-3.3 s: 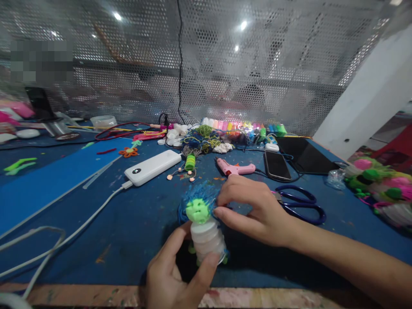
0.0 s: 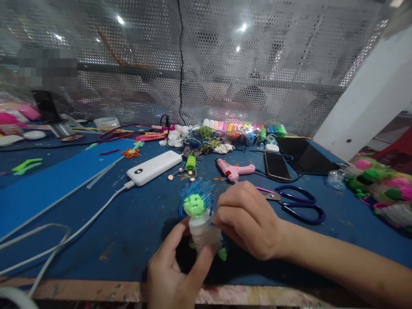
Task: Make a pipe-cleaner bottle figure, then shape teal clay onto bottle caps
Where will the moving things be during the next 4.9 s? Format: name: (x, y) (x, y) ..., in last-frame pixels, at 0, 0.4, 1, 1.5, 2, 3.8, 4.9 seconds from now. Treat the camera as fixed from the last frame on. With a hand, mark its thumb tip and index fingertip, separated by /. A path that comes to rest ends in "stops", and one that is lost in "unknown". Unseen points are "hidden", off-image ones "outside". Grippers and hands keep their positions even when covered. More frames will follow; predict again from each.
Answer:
bottle-cap doll with green head and blue hair: (202, 222) (202, 224) (203, 223) (194, 216) (200, 215) (244, 202) (244, 198)
left hand: (206, 237)/(198, 221) (206, 240)/(198, 220) (208, 240)/(198, 220) (206, 229)/(188, 217) (213, 229)/(195, 219) unknown
right hand: (223, 221)/(214, 223) (218, 209)/(212, 209) (233, 204)/(229, 194) outside/(210, 213) outside/(217, 207) (246, 206)/(234, 206) (247, 202)/(237, 200)

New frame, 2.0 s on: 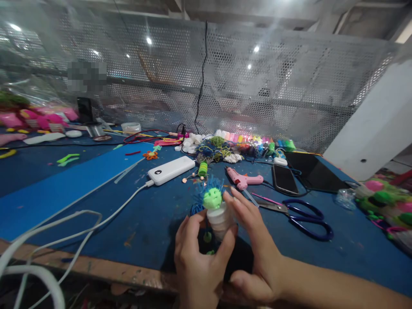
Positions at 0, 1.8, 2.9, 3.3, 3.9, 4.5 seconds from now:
bottle-cap doll with green head and blue hair: (217, 212) (255, 205) (255, 202) (241, 197) (242, 191) (241, 204)
long blue yarn strand: (196, 206) (196, 206) (196, 206) (196, 206) (196, 206) (205, 222)
right hand: (234, 292)/(235, 203) (258, 208)/(246, 208) (258, 205)/(247, 205) (240, 208)/(238, 197) (243, 200)/(246, 197) (309, 214)/(296, 206)

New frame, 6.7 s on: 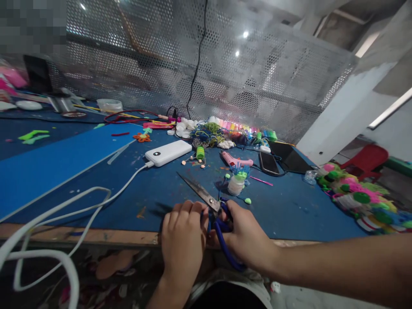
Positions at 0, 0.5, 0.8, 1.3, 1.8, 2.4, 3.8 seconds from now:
blue-handled scissors: (218, 211) (216, 208) (210, 210) (251, 201) (293, 183) (326, 255) (298, 240)
long blue yarn strand: (209, 227) (210, 223) (205, 223) (220, 222) (194, 208) (186, 205) (196, 204)
left hand: (200, 213)/(202, 212) (197, 217)/(202, 213) (192, 217)/(198, 211) (205, 211)/(206, 213) (184, 195)/(185, 192) (247, 207)/(246, 206) (255, 198)/(245, 196)
right hand: (215, 236)/(223, 224) (214, 233)/(222, 219) (211, 230)/(218, 219) (253, 220)/(254, 210) (289, 197)/(294, 192) (329, 240)/(342, 292) (306, 238)/(303, 264)

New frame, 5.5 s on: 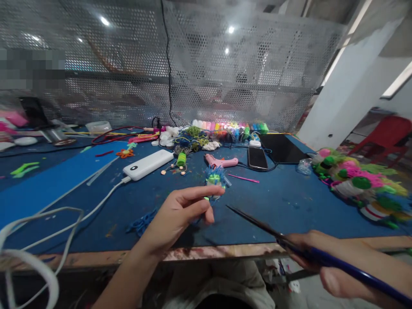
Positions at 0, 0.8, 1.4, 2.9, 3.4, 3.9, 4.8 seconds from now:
blue-handled scissors: (290, 245) (257, 236) (259, 195) (252, 247) (245, 244) (246, 243) (255, 248)
long blue yarn strand: (142, 225) (143, 228) (145, 227) (145, 229) (150, 231) stops
left hand: (213, 203)/(221, 192) (219, 212)/(223, 190) (231, 211)/(227, 181) (183, 197)/(178, 171) (203, 204)/(199, 176) (209, 203)/(204, 176) (208, 203)/(209, 194)
right hand: (316, 279)/(302, 266) (258, 250)/(276, 263) (228, 215)/(249, 205) (263, 269)/(271, 275) (254, 261)/(262, 266) (255, 250)/(263, 266) (261, 246)/(277, 278)

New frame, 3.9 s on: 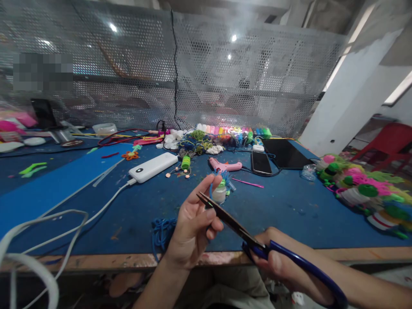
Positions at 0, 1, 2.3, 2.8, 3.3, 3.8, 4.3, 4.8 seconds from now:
bottle-cap doll with green head and blue hair: (220, 190) (220, 190) (220, 190) (220, 190) (219, 181) (207, 167) (209, 170) (209, 170)
blue-handled scissors: (259, 248) (269, 253) hidden (302, 201) stops
pink hot glue gun: (223, 166) (223, 166) (223, 166) (223, 166) (228, 150) (235, 162) (247, 182) (248, 182)
long blue yarn strand: (162, 233) (161, 231) (170, 224) stops
left hand: (219, 207)/(213, 179) (219, 207)/(218, 198) (209, 206)/(212, 198) (221, 210)/(229, 209) (221, 192)/(215, 181) (211, 176)/(205, 168) (211, 180)/(207, 172) (210, 180)/(205, 173)
right hand: (266, 256)/(272, 273) (273, 252)/(288, 286) unknown

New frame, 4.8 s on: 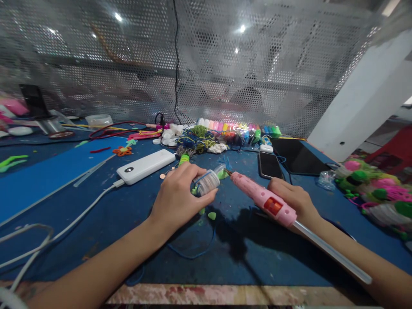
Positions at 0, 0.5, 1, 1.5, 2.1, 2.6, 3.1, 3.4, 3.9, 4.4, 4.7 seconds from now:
bottle-cap doll with green head and blue hair: (210, 180) (209, 179) (192, 158) (214, 177) (224, 198) (225, 200) (220, 187) (203, 166) (207, 171) (216, 181) (222, 189)
pink hot glue gun: (264, 198) (264, 199) (248, 173) stops
short blue yarn piece: (251, 212) (251, 212) (251, 212) (250, 208) (255, 196) (249, 201) (251, 182) hidden hidden hidden hidden
short blue yarn piece: (233, 227) (233, 227) (233, 227) (233, 227) hidden hidden hidden hidden hidden (274, 165) (247, 180)
left hand: (211, 188)/(206, 178) (212, 186)/(204, 177) (200, 164)/(192, 157) (218, 188)/(208, 170) (224, 208)/(221, 186) (224, 212)/(223, 188) (223, 196)/(216, 177) (210, 170)/(199, 161) (213, 175)/(202, 164) (221, 186)/(211, 171) (225, 199)/(218, 179)
right hand: (262, 200)/(276, 209) (262, 204)/(256, 195) (259, 179)/(256, 171) (253, 206)/(256, 209) (257, 195)/(257, 194) (252, 202)/(247, 196) (254, 184)/(255, 179) (242, 221)/(238, 217) (237, 227)/(233, 225) (272, 167)/(273, 168) (254, 177)/(248, 177)

